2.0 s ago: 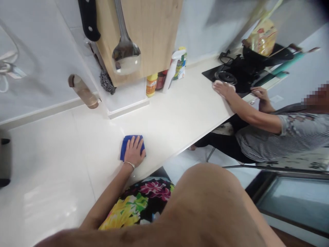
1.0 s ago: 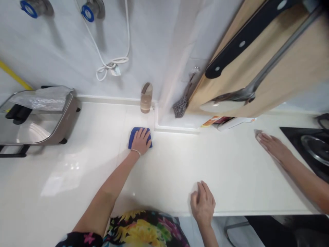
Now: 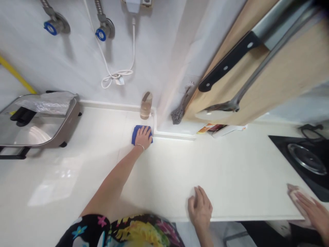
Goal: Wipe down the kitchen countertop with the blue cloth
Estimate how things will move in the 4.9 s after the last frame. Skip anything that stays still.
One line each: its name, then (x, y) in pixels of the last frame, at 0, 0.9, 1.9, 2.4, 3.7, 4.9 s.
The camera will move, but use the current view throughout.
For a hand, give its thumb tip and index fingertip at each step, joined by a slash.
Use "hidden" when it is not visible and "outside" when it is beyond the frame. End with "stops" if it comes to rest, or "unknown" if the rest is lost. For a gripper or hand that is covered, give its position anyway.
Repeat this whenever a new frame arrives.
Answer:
blue cloth: (142, 135) (174, 179) (185, 147) (151, 146) (179, 201) (97, 166)
left hand: (151, 137)/(151, 130) (185, 196)/(191, 185) (196, 155)/(197, 149) (160, 151)/(162, 143) (187, 228)/(196, 217) (110, 168)/(112, 156)
right hand: (193, 198)/(196, 189) (204, 205)/(204, 194) (201, 201)/(200, 193) (200, 202)/(199, 194) (209, 204)/(203, 196) (204, 199)/(204, 194)

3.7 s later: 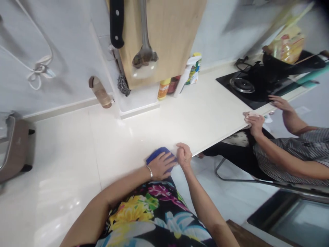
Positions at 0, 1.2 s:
blue cloth: (161, 159) (75, 170)
left hand: (171, 174)/(177, 163) (90, 166)/(88, 155)

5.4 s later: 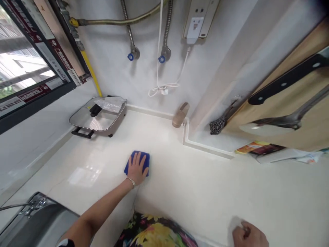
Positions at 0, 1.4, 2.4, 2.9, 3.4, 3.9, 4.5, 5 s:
blue cloth: (137, 163) (169, 134) (204, 200) (146, 198) (112, 197) (190, 213) (190, 218) (120, 194)
left hand: (147, 168)/(145, 156) (177, 137)/(175, 129) (215, 222)/(220, 204) (154, 207)/(155, 190) (123, 195)/(116, 183) (200, 236)/(204, 214) (196, 244)/(203, 223) (129, 199)/(128, 184)

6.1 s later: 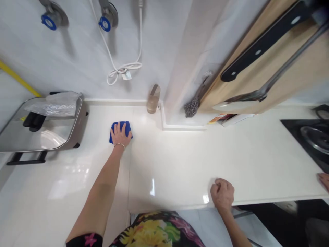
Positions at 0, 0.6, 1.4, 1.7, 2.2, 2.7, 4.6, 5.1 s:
blue cloth: (121, 132) (137, 137) (198, 168) (196, 165) (219, 180) (239, 182) (244, 124) (228, 152)
left hand: (130, 132)/(124, 124) (146, 139)/(141, 130) (178, 162)/(176, 151) (162, 160)/(156, 150) (165, 159)/(158, 149) (165, 159)/(158, 149) unknown
right hand: (216, 185)/(215, 183) (216, 184)/(215, 182) (210, 176)/(208, 167) (186, 164)/(187, 155) (209, 183)/(205, 171) (235, 179)/(243, 169) (237, 121)/(239, 117) (219, 149)/(222, 141)

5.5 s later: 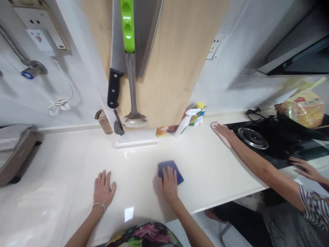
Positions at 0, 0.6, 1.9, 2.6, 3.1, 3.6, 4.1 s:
blue cloth: (170, 173) (172, 147) (173, 175) (198, 180) (188, 145) (169, 147) (145, 161)
right hand: (162, 179)/(164, 167) (164, 153)/(167, 144) (163, 183)/(167, 171) (188, 185)/(192, 174) (179, 146)/(185, 141) (160, 148)/(167, 142) (134, 169)/(141, 157)

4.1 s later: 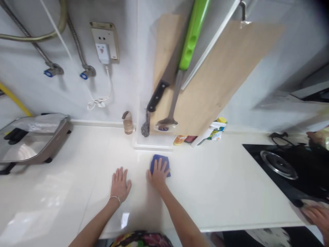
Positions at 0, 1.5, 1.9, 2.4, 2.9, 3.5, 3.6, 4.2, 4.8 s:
blue cloth: (160, 165) (132, 166) (124, 176) (127, 172) (121, 157) (127, 143) (127, 142) (126, 171) (163, 208)
left hand: (129, 181)/(126, 171) (108, 177)/(107, 167) (110, 176)/(111, 168) (134, 178)/(133, 168) (128, 159)/(128, 151) (133, 144)/(133, 138) (133, 144)/(132, 138) (134, 178)/(135, 167) (168, 233)/(175, 216)
right hand: (149, 171)/(156, 161) (128, 170)/(134, 158) (149, 191)/(155, 180) (165, 207)/(167, 195) (165, 207)/(167, 195) (166, 206)/(168, 195) (166, 206)/(167, 194) (167, 206)/(167, 193) (184, 214)/(180, 205)

